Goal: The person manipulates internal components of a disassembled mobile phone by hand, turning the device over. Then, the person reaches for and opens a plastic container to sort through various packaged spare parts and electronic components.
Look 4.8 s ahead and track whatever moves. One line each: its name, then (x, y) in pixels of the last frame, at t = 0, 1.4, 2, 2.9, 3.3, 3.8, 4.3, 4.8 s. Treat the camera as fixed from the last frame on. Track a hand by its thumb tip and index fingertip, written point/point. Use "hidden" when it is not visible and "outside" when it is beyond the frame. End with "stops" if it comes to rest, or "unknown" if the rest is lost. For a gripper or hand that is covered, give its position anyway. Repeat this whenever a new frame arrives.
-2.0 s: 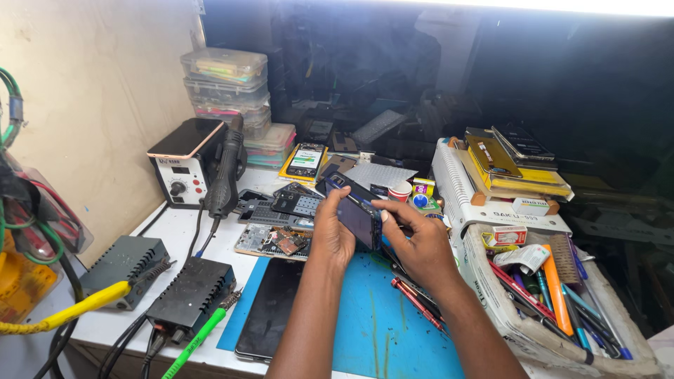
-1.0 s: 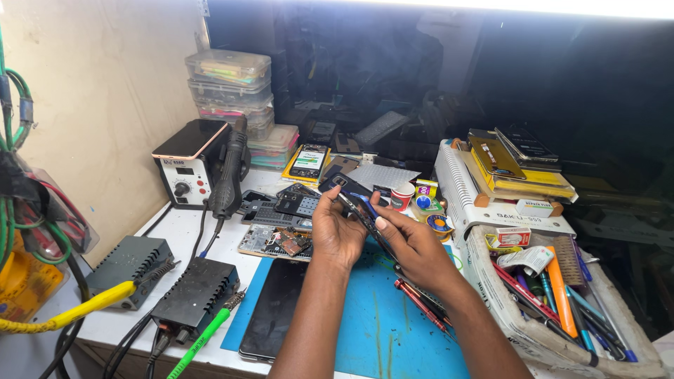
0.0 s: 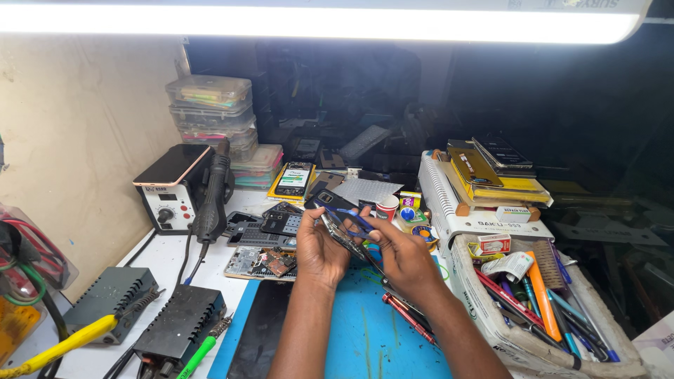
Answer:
opened smartphone with black screen: (345, 238) (364, 258) (366, 263) (363, 258) (363, 254) (364, 256) (358, 249) (355, 244)
blue phone midframe: (355, 228) (376, 251) (380, 258) (376, 252) (377, 250) (376, 251) (376, 244) (380, 236)
left hand: (320, 206)/(343, 200) (364, 227)/(368, 221) (371, 235)/(373, 229) (365, 236)/(366, 223) (362, 230)/(367, 222) (363, 231)/(367, 222) (359, 223)/(372, 217) (334, 206)/(366, 208)
right hand: (378, 234)/(367, 218) (389, 217)/(381, 207) (366, 210)/(364, 213) (361, 204)/(367, 207) (360, 203)/(356, 208) (360, 201)/(360, 205) (363, 211)/(356, 204) (376, 201)/(372, 202)

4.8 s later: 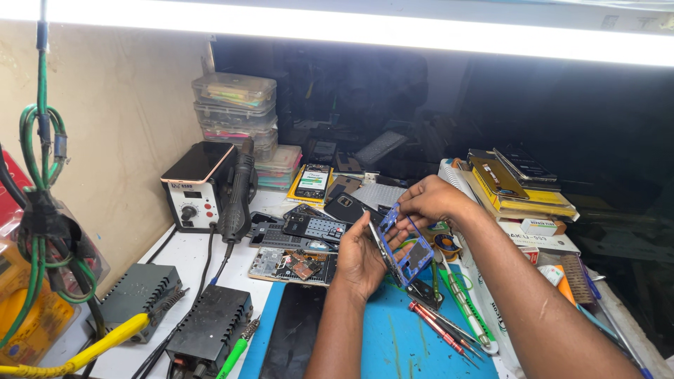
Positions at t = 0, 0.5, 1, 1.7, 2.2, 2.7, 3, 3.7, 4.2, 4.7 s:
opened smartphone with black screen: (383, 251) (364, 244) (363, 239) (363, 239) (365, 239) (374, 237) (373, 239) (385, 251) (386, 254) (389, 257)
blue phone midframe: (405, 243) (431, 242) (421, 282) (416, 282) (424, 269) (429, 271) (426, 266) (411, 259) (401, 266) (406, 276)
left hand: (364, 210)/(396, 215) (339, 219)/(374, 221) (334, 220)/(370, 208) (348, 213)/(364, 211) (356, 227)/(375, 208) (363, 230)/(386, 198) (370, 216)/(384, 206) (382, 214)/(406, 222) (385, 218)/(402, 226) (396, 221)/(414, 233)
right hand: (402, 208)/(398, 208) (434, 210)/(429, 206) (428, 250)/(425, 244) (427, 248)/(422, 232) (439, 241)/(432, 221) (442, 238)/(434, 222) (437, 232)/(434, 217) (421, 233)/(421, 222) (401, 239)/(402, 219) (401, 242)/(412, 233)

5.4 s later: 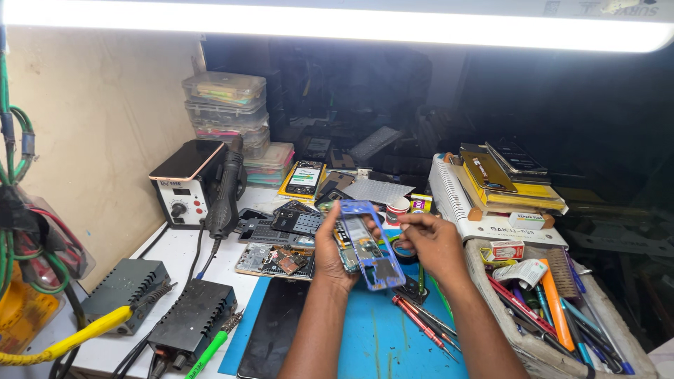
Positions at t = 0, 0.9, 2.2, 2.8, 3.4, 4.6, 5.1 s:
opened smartphone with black screen: (352, 242) (334, 228) (343, 217) (359, 246) (375, 228) (338, 214) (340, 213)
blue phone midframe: (370, 244) (377, 252) hidden (381, 266) stops
left hand: (334, 200)/(368, 207) (292, 207)/(332, 196) (324, 216)/(358, 207) (334, 219)/(371, 227) (363, 215)/(372, 215) (322, 204)/(344, 189) (332, 204)/(345, 189)
right hand: (404, 227)/(399, 220) (401, 232)/(405, 251) (360, 245)/(360, 223) (403, 219)/(401, 221) (390, 222)/(385, 238) (407, 220)/(395, 220) (374, 235)/(371, 227)

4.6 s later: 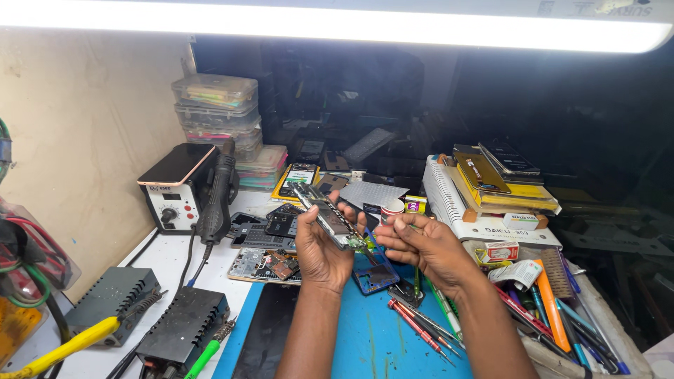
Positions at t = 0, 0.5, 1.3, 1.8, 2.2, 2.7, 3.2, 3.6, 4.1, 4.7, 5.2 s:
opened smartphone with black screen: (330, 217) (332, 215) (331, 215) (331, 214) (335, 214) (333, 214) (345, 215) stops
left hand: (313, 206)/(335, 191) (323, 206)/(337, 191) (330, 206)/(338, 190) (322, 204)/(343, 192) (322, 204)/(344, 191) (323, 204)/(334, 205) (315, 206)/(345, 204) (312, 202)/(344, 210) (311, 204)/(342, 209) (313, 203)/(345, 209) (315, 201)/(348, 210)
right hand: (399, 221)/(387, 221) (367, 237)/(364, 229) (361, 246)/(357, 238) (360, 251)/(352, 238) (351, 256)/(354, 230) (356, 247)/(358, 229) (373, 232)/(376, 218) (367, 240)/(368, 223) stops

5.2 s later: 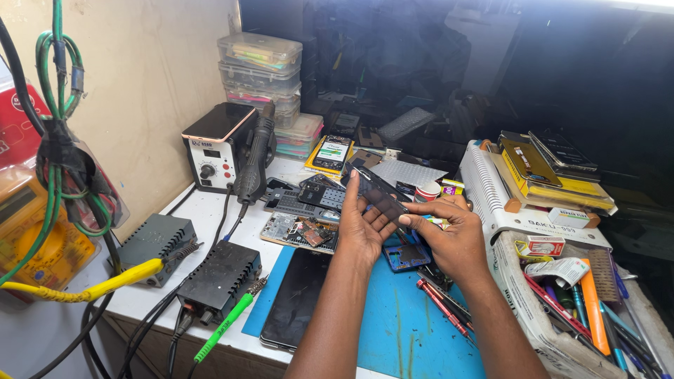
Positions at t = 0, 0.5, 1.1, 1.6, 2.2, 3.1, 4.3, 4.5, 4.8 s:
opened smartphone with black screen: (378, 196) (378, 188) (374, 190) (377, 189) (400, 189) (395, 194) (379, 190) stops
left hand: (352, 176)/(382, 190) (372, 175)/(382, 183) (361, 176)/(384, 167) (361, 174)/(388, 169) (375, 177)/(366, 170) (373, 180)/(361, 174) (360, 178)/(362, 150) stops
right hand: (404, 221)/(407, 206) (406, 220)/(414, 196) (394, 225)/(415, 205) (393, 225)/(404, 214) (435, 200)/(453, 197) (425, 204)/(444, 201) (391, 229)/(419, 217) stops

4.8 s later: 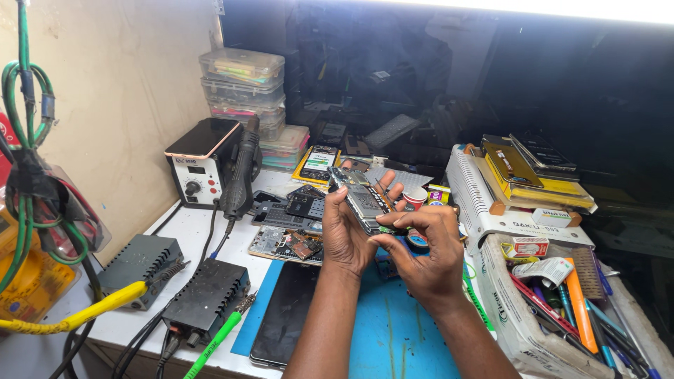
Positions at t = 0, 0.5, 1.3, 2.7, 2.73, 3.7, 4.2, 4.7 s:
opened smartphone with black screen: (362, 201) (364, 202) (365, 204) (364, 201) (367, 201) (382, 201) stops
left hand: (344, 188)/(349, 160) (343, 187)/(351, 161) (342, 188)/(356, 163) (344, 186)/(356, 166) (345, 186)/(357, 167) (367, 192)/(356, 182) (361, 191)/(353, 185) (352, 189)/(356, 185)
right hand: (375, 238)/(399, 222) (371, 241)/(396, 223) (369, 247)/(384, 213) (379, 232)/(398, 211) (382, 230)/(401, 210) (416, 209)/(437, 197) (413, 211)/(435, 198) (412, 212)/(433, 198)

